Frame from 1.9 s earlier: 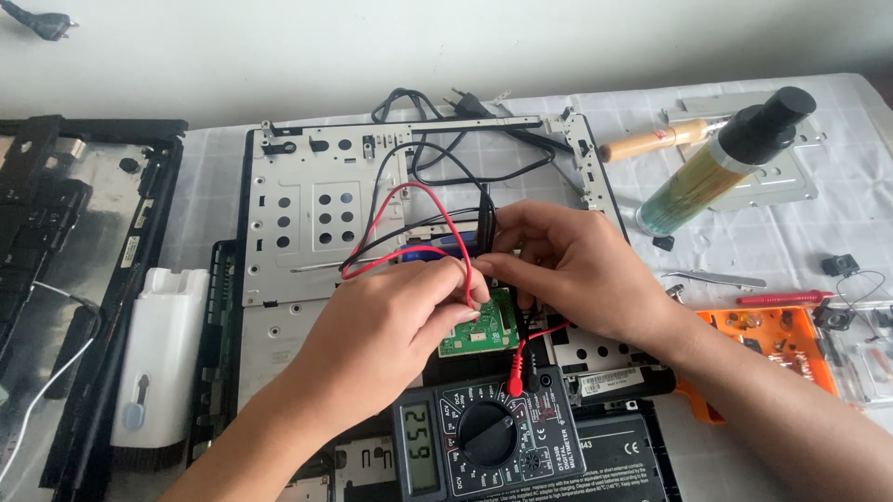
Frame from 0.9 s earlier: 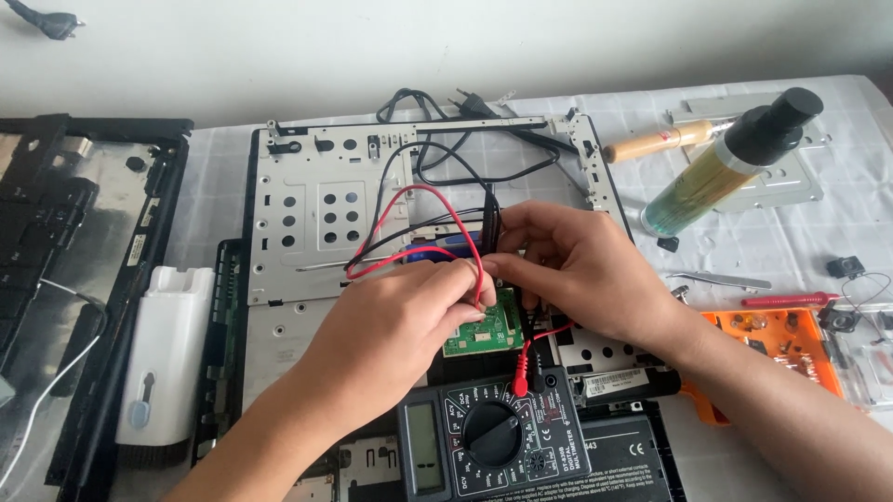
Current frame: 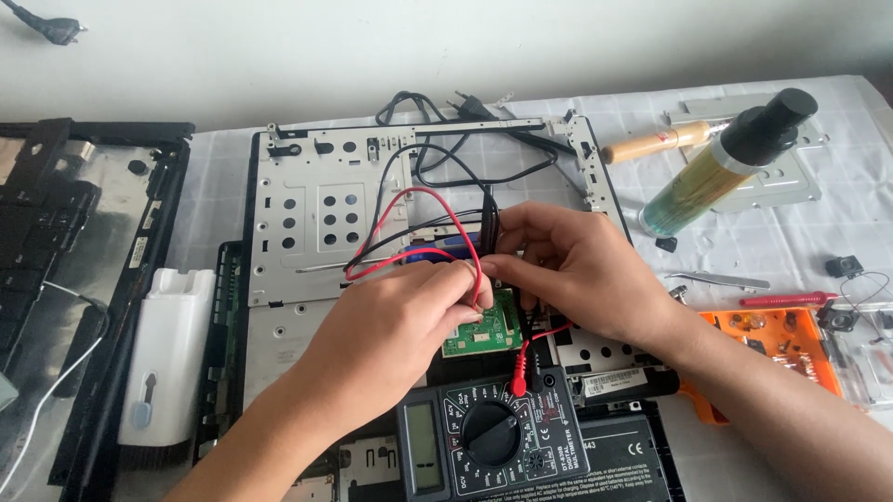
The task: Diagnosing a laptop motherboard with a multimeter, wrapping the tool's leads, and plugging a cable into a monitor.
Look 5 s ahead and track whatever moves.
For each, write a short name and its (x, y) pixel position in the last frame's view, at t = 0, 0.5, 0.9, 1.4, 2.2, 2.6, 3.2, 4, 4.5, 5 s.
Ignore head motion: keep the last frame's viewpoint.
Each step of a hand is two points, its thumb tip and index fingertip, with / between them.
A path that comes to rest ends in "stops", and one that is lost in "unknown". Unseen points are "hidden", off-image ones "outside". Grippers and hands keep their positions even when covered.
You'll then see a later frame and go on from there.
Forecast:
red multimeter test lead: (476, 291) (476, 292) (479, 290) (474, 287) (446, 285) (446, 293) stops
left hand: (471, 317)/(474, 306) (472, 314)/(475, 304) (474, 309)/(482, 292) (472, 311)/(473, 290) (470, 304)/(454, 299) (470, 314)/(453, 307) (475, 314)/(454, 313) stops

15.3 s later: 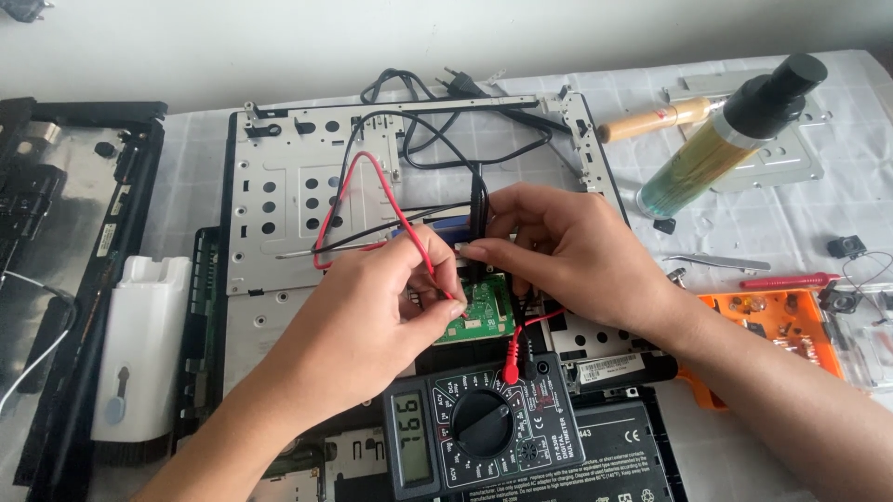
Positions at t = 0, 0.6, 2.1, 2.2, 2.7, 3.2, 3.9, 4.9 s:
red multimeter test lead: (437, 283) (441, 281) (440, 286) (442, 286) (445, 285) (412, 278) (431, 279) (424, 270)
left hand: (458, 310)/(451, 297) (465, 305)/(449, 295) (458, 311)/(448, 301) (458, 309)/(451, 300) (463, 308)/(453, 300) (430, 299)/(431, 292) (445, 304)/(432, 295) (442, 292)/(431, 283)

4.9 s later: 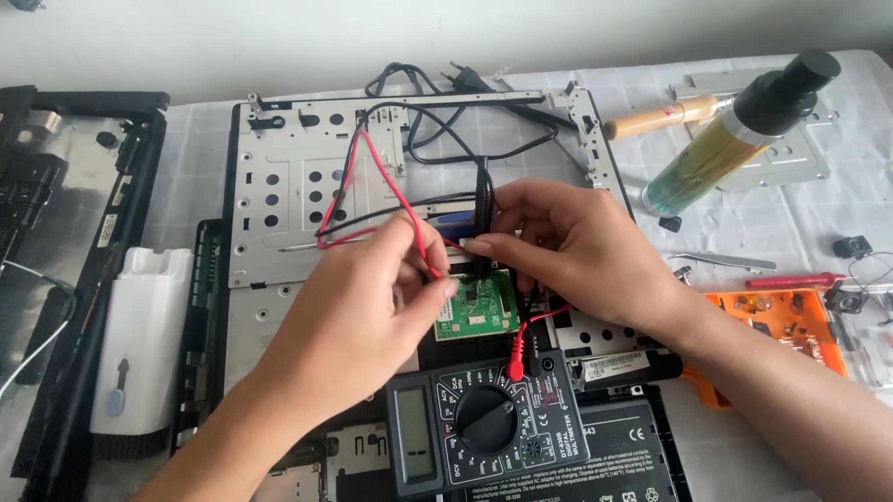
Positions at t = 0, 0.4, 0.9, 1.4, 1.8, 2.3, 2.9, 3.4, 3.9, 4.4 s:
red multimeter test lead: (428, 265) (417, 253) (416, 255) (441, 270) (455, 279) (460, 284) (461, 284) (465, 285) (458, 278) (457, 279)
left hand: (446, 288)/(436, 278) (436, 275)/(425, 268) (426, 276)/(427, 267) (464, 295)/(450, 292) (473, 295)/(480, 292) (484, 302)/(481, 299) (483, 303)/(477, 303) (482, 300)/(477, 296) (470, 294)/(470, 293) (470, 299)/(470, 298)

